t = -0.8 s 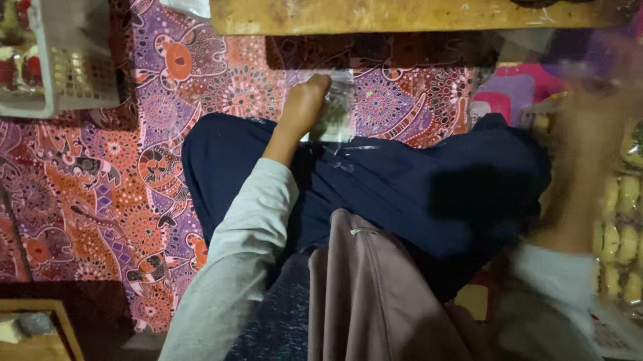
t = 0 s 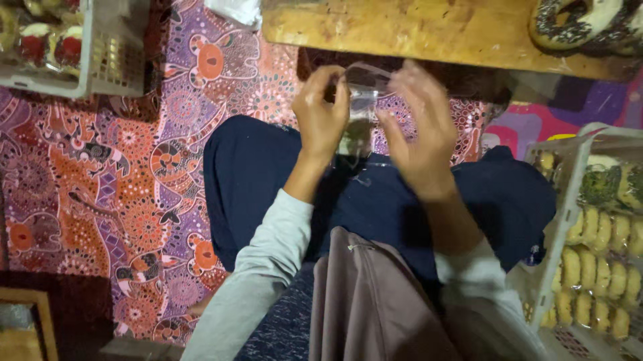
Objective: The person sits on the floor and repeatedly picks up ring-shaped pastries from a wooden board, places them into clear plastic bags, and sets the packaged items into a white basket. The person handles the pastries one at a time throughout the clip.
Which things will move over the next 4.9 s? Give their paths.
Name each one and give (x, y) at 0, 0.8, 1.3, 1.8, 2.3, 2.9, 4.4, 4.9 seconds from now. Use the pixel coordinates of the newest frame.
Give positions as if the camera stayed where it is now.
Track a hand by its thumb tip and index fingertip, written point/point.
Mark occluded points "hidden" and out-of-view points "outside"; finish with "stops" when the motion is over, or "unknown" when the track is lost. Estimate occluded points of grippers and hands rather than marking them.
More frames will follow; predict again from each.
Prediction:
ring pastry with chocolate sprinkles and cream: (573, 20) (573, 20) (564, 49) (414, 81) (378, 72) (281, 175) (263, 195) (268, 194)
clear plastic bag with green print: (358, 112) (450, 46) (422, 39) (397, 60) (373, 70) (280, 170) (261, 191) (271, 187)
left hand: (341, 79)/(340, 65) (439, 7)/outside (384, 8)/(418, 1) (344, 38)/(384, 15) (390, 126)/(370, 113) (254, 155)/(260, 151) (244, 177)/(250, 171) (237, 174)/(243, 169)
right hand: (383, 112)/(386, 96) (487, 79)/(478, 67) (532, 69)/(607, 18) (409, 111)/(448, 47) (383, 110)/(402, 62) (288, 158)/(290, 150) (261, 181)/(260, 178) (337, 133)/(326, 115)

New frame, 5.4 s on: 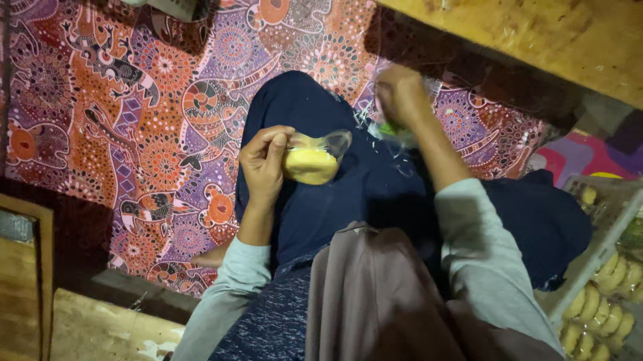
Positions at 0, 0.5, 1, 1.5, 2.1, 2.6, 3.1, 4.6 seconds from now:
ring pastry with chocolate sprinkles and cream: (310, 165) (325, 243) (315, 162) (312, 163) (325, 127) (315, 151) (317, 138) (513, 112)
clear plastic bag with green print: (314, 157) (327, 238) (314, 155) (311, 158) (324, 127) (315, 146) (317, 138) (513, 112)
clear plastic bag with green print: (394, 124) (394, 124) (394, 124) (394, 124) (394, 124) (394, 124) (394, 124) (466, 32)
left hand: (282, 136)/(289, 133) (305, 214)/(312, 212) (296, 127)/(305, 123) (296, 131)/(304, 125) (303, 133)/(307, 122) (287, 128)/(298, 126) (287, 142)/(289, 152) (439, 89)/(445, 56)
right hand: (382, 89)/(380, 84) (371, 197)/(374, 195) (320, 145)/(322, 133) (312, 149)/(300, 136) (341, 174)/(347, 123) (336, 115)/(319, 116) (347, 136)/(350, 145) (458, 67)/(479, 6)

